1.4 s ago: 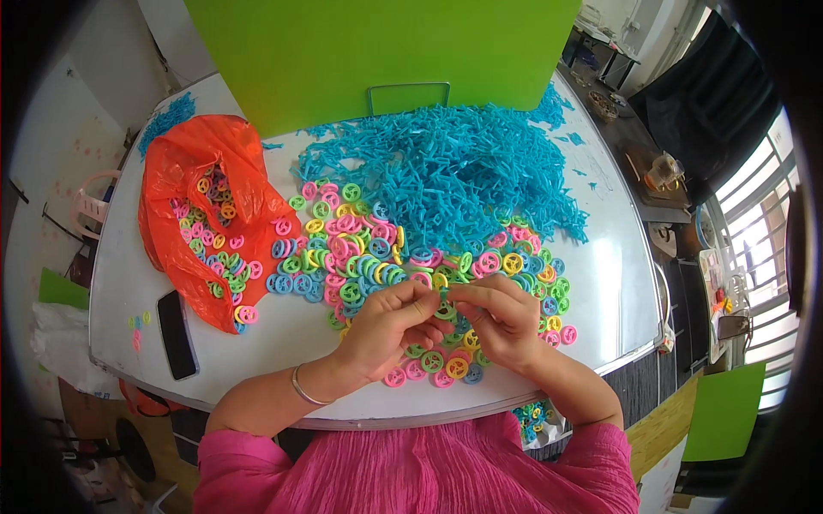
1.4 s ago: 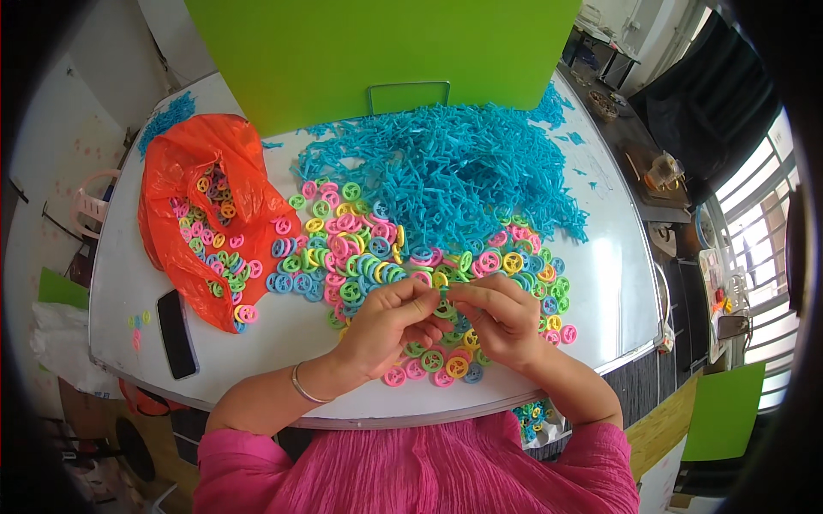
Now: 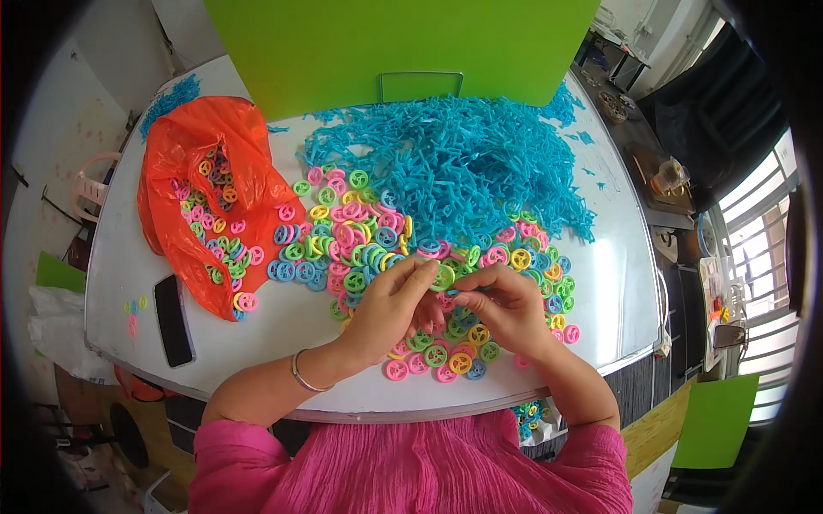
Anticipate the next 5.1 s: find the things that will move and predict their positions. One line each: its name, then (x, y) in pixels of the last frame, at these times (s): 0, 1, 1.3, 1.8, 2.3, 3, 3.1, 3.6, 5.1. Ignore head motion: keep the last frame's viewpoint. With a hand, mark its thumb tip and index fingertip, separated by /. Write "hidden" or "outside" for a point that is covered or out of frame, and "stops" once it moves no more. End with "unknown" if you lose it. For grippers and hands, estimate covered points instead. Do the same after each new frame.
green plastic wheel: (441, 276) (438, 295) (442, 296) (443, 299) (444, 301) (448, 301) (448, 301) (448, 302) (455, 300)
left hand: (430, 262)/(436, 287) (429, 280)/(436, 300) (433, 288)/(435, 308) (434, 288)/(434, 308) (432, 286)/(437, 307) (437, 282)/(440, 306) (440, 285)/(441, 307) (441, 288)/(439, 308) (437, 305)/(448, 287)
right hand: (459, 301)/(466, 290) (449, 302)/(444, 288) (452, 296)/(447, 293) (456, 305)/(459, 291) (464, 305)/(459, 290) (466, 305)/(457, 292) (467, 305)/(458, 293) (459, 310)/(450, 297) (478, 300)/(474, 281)

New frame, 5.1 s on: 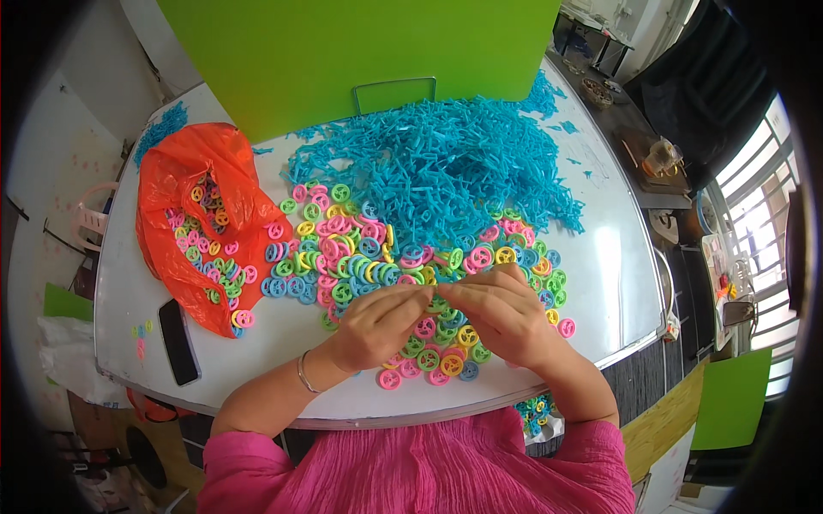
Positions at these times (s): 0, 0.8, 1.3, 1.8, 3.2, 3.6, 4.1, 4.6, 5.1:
blue plastic toy bike frame: hidden (449, 305) (489, 259) (467, 261) (441, 287) (437, 296) (437, 283) hidden hidden
green plastic wheel: (436, 303) (437, 302) (474, 282) (461, 290) hidden hidden hidden hidden hidden
pink plastic wheel: hidden hidden hidden hidden hidden hidden hidden (397, 279) (407, 262)
left hand: (422, 309)/(428, 291) (420, 283)/(434, 289) (397, 288)/(390, 278) (399, 296)/(406, 280) (415, 286)/(417, 280) (418, 290)/(418, 285) (410, 268)/(420, 264) (397, 303)/(395, 274) (407, 268)/(402, 263)
right hand: (459, 302)/(450, 284) (469, 313)/(443, 321) (480, 273)/(480, 245) (465, 273)/(458, 261) (448, 302)/(441, 272) (445, 310)/(435, 273) (453, 295)/(443, 265) (564, 425)/(540, 407) (448, 250)/(450, 235)

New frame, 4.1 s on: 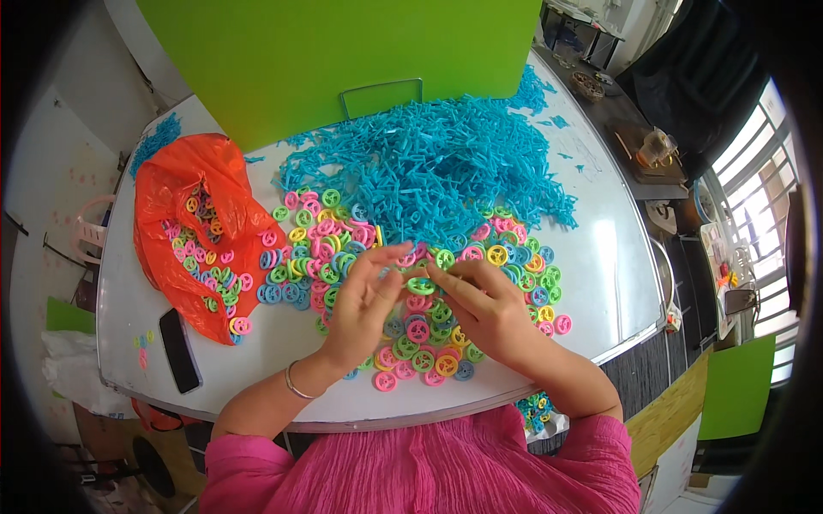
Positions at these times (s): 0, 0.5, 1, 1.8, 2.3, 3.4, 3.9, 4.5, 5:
blue plastic toy bike frame: hidden hidden (442, 243) (425, 274) (411, 271) (423, 287) (418, 291) (432, 293) (448, 288)
pink plastic wheel: hidden (389, 281) (398, 264) (401, 258) (392, 253) (413, 280) (413, 284) (416, 274) (453, 312)
left hand: (399, 270)/(409, 265) (390, 305)/(387, 276) (397, 270)/(393, 265) (387, 256)/(398, 249) (379, 255)/(391, 251) (402, 283)/(406, 280) (398, 292)/(404, 286) (403, 276)/(416, 273) (363, 244)/(359, 233)
right hand: (444, 295)/(432, 266) (562, 422)/(537, 404) (438, 250)/(440, 235) (440, 266)/(437, 261) (432, 279)/(428, 258) (427, 299)/(418, 269) (428, 302)/(417, 263) (460, 280)/(449, 240) (447, 297)/(435, 286)

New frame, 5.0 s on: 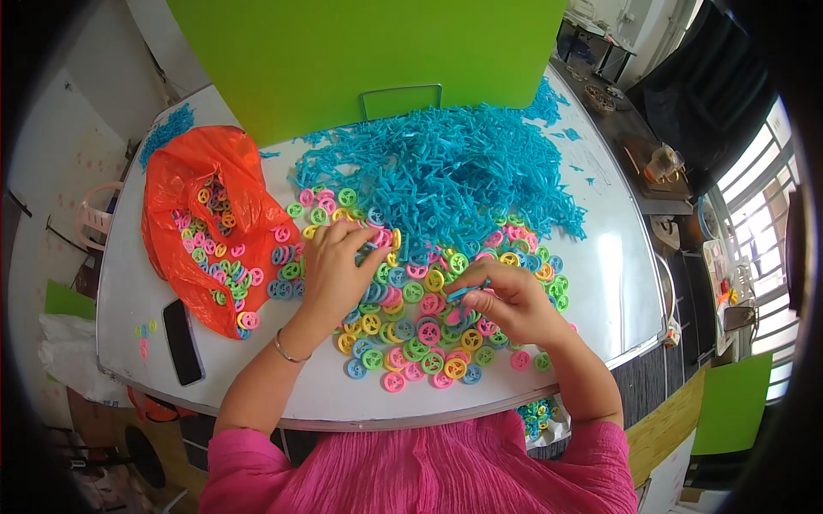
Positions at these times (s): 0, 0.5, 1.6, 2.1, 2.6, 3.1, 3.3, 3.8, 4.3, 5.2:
blue plastic toy bike frame: (464, 292) (473, 292) hidden (442, 302) hidden hidden hidden (438, 307) (480, 348) (551, 415)
pink plastic wheel: (381, 238) (431, 281) (431, 301) (435, 308) (436, 305) (432, 303) (433, 303) (435, 313) (432, 309) hidden
left hand: (379, 245)/(376, 233) (419, 273)/(433, 273) (421, 289)/(426, 300) (424, 290)/(444, 302) (428, 289)/(436, 310) (426, 293)/(427, 319) (428, 295)/(430, 321) (428, 297)/(435, 319) (425, 293)/(423, 323) (378, 252)/(371, 246)
right hand: (463, 300)/(451, 289) (464, 277)/(454, 274) (446, 309)/(442, 296) (449, 304)/(446, 295) (462, 305)/(453, 296) (457, 322)/(449, 301) (454, 324)/(446, 306) (456, 316)/(452, 304) (470, 321)/(447, 302) (559, 408)/(539, 406)

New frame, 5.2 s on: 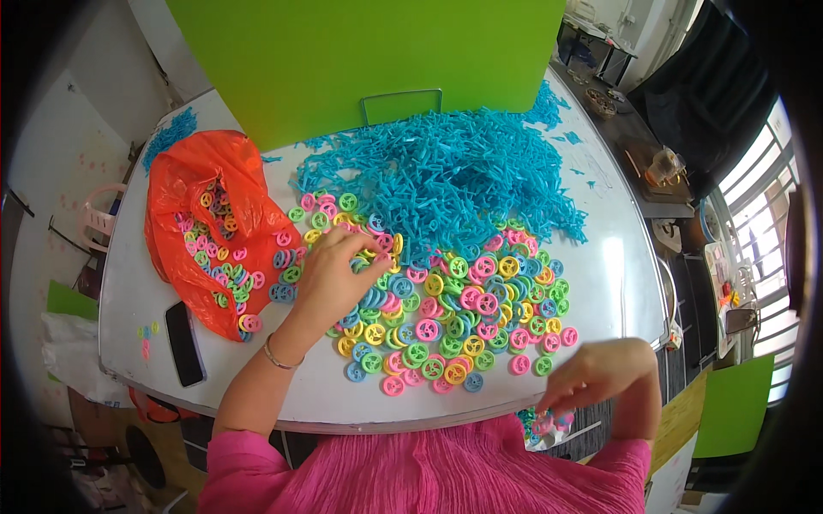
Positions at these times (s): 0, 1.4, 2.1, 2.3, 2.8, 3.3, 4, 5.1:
blue plastic toy bike frame: hidden (452, 291) (442, 309) (444, 314) (438, 312) (428, 318) (436, 309) (465, 288)
pink plastic wheel: hidden (427, 295) (426, 311) (427, 317) (423, 318) (424, 317) (425, 312) (449, 313)
left hand: (380, 256)/(372, 250) (418, 301)/(427, 288) (411, 304)/(426, 314) (413, 306)/(428, 320) (412, 307)/(416, 326) (412, 313)/(419, 327) (404, 305)/(413, 329) (386, 266)/(382, 247)
right hand: (559, 414)/(539, 412) (441, 299)/(441, 270) (445, 316)/(434, 299) (443, 323)/(433, 310) (439, 320)/(430, 304) (437, 321)/(433, 314) (442, 311)/(436, 301) (461, 309)/(456, 290)

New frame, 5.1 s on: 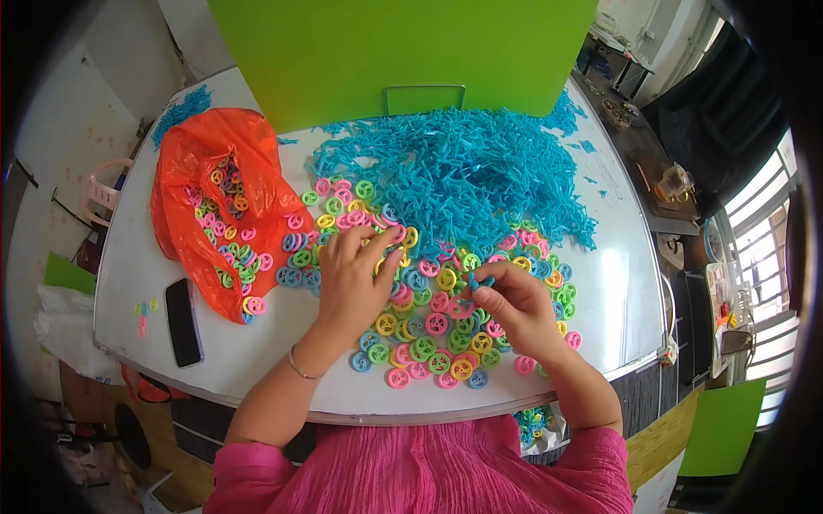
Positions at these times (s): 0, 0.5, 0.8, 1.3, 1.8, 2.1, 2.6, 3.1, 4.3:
blue plastic toy bike frame: (477, 284) (472, 282) (472, 277) (453, 307) (452, 303) (452, 301) (455, 298) (456, 307) (469, 316)
pink plastic wheel: (460, 307) (468, 310) (465, 307) (437, 327) (434, 329) (437, 324) (438, 330) (445, 327) (493, 329)
pink plastic wheel: hidden hidden (410, 254) (436, 302) (437, 295) (432, 292) (436, 294) (443, 302) (440, 306)
left hand: (398, 257)/(395, 237) (397, 252)/(390, 238) (409, 263)/(405, 252) (426, 305)/(427, 296) (429, 302)/(431, 294) (426, 295)/(425, 296) (427, 297)/(424, 306) (433, 306)/(428, 310) (433, 313)/(437, 295)
right hand: (472, 305)/(468, 285) (472, 294)/(467, 278) (466, 293)/(462, 279) (447, 319)/(446, 295) (445, 313)/(434, 297) (449, 310)/(445, 289) (447, 311)/(434, 297) (450, 323)/(447, 288) (461, 321)/(459, 296)

